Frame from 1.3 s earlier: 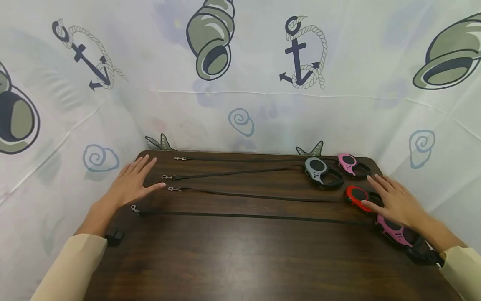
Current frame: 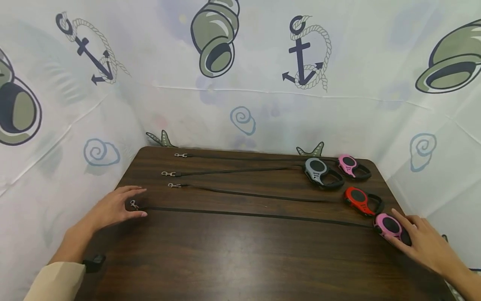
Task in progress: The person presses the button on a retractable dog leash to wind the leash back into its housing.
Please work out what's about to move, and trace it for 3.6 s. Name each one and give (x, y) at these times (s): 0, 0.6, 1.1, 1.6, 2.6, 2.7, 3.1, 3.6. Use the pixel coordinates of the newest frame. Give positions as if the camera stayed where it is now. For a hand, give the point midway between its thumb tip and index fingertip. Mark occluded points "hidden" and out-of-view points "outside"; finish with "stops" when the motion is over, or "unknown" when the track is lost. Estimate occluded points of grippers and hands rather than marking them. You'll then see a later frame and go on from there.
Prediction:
pink retractable dog leash: (392, 227) (392, 227) (392, 229) (393, 230) (396, 226) (396, 225) (399, 222) (398, 220)
left hand: (141, 203) (139, 210) (138, 209) (136, 208) (132, 203) (132, 203) (132, 200) (129, 190)
right hand: (380, 223) (382, 235) (382, 238) (384, 238) (389, 229) (389, 228) (393, 220) (394, 212)

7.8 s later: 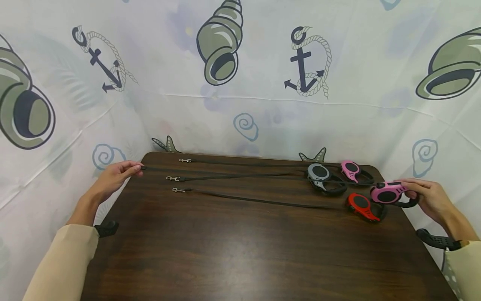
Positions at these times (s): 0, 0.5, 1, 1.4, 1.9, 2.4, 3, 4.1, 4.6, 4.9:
pink retractable dog leash: (392, 193) (384, 191) (381, 193) (373, 193) (364, 192) (354, 191) (346, 191) (331, 191) (323, 192) (316, 191)
left hand: (136, 168) (140, 168) (143, 170) (147, 170) (156, 171) (160, 170) (168, 172) (187, 179) (193, 181) (197, 181)
right hand: (393, 183) (386, 182) (381, 183) (372, 181) (363, 181) (353, 180) (344, 181) (331, 181) (323, 180) (317, 180)

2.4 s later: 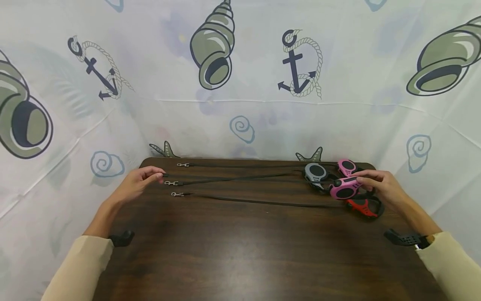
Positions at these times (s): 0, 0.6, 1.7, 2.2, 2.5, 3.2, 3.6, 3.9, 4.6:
pink retractable dog leash: (349, 188) (341, 189) (327, 190) (319, 190) (312, 190) (301, 192) (296, 193) (292, 193) (280, 197)
left hand: (158, 175) (166, 176) (184, 182) (191, 184) (195, 184) (204, 187) (210, 188) (213, 190) (222, 194)
right hand: (348, 178) (340, 179) (326, 179) (318, 179) (312, 179) (301, 181) (296, 183) (292, 183) (279, 186)

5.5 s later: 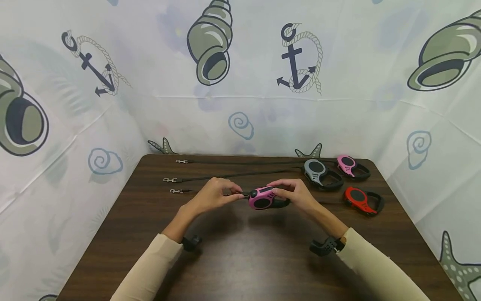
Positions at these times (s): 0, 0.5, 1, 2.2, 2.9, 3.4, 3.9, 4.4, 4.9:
pink retractable dog leash: (266, 198) (265, 198) (263, 200) (256, 215) stops
left hand: (236, 196) (239, 195) (241, 198) (241, 207) (240, 212) (238, 211) (221, 201) (199, 193) (183, 191)
right hand: (264, 188) (263, 188) (262, 189) (255, 201) (255, 206) (258, 206) (270, 202) (295, 192) (313, 191)

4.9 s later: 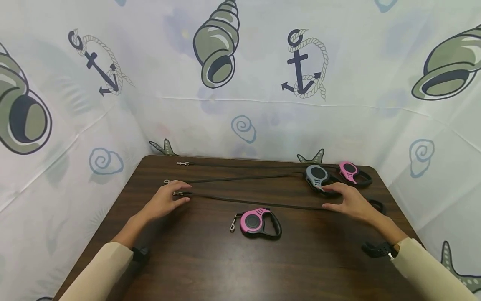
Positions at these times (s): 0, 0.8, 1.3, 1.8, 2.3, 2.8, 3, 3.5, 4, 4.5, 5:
red retractable dog leash: (374, 207) (374, 207) (374, 207) (374, 207) (362, 206) (363, 206) (363, 206) (363, 205) (364, 201) (366, 196) (365, 197)
left hand: (185, 193) (176, 192) (177, 193) (179, 194) (183, 193) (182, 194) (181, 193) (181, 190) (181, 190) (179, 187) (175, 185)
right hand: (316, 196) (348, 205) (357, 208) (357, 212) (358, 212) (359, 211) (359, 210) (360, 208) (360, 202) (360, 195) (361, 190)

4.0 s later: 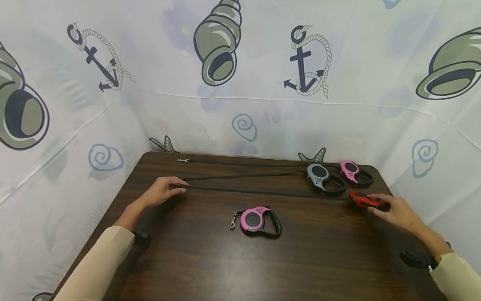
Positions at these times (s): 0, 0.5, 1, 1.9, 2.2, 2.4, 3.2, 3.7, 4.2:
red retractable dog leash: (367, 201) (368, 197) (367, 198) (369, 196) (368, 194) (367, 195) (364, 196) (357, 194) (349, 193)
left hand: (181, 188) (179, 184) (175, 183) (172, 181) (171, 180) (170, 180) (173, 179) stops
right hand: (361, 202) (362, 195) (362, 189) (368, 184) (367, 183) (366, 184) (362, 183) (355, 181) (349, 182)

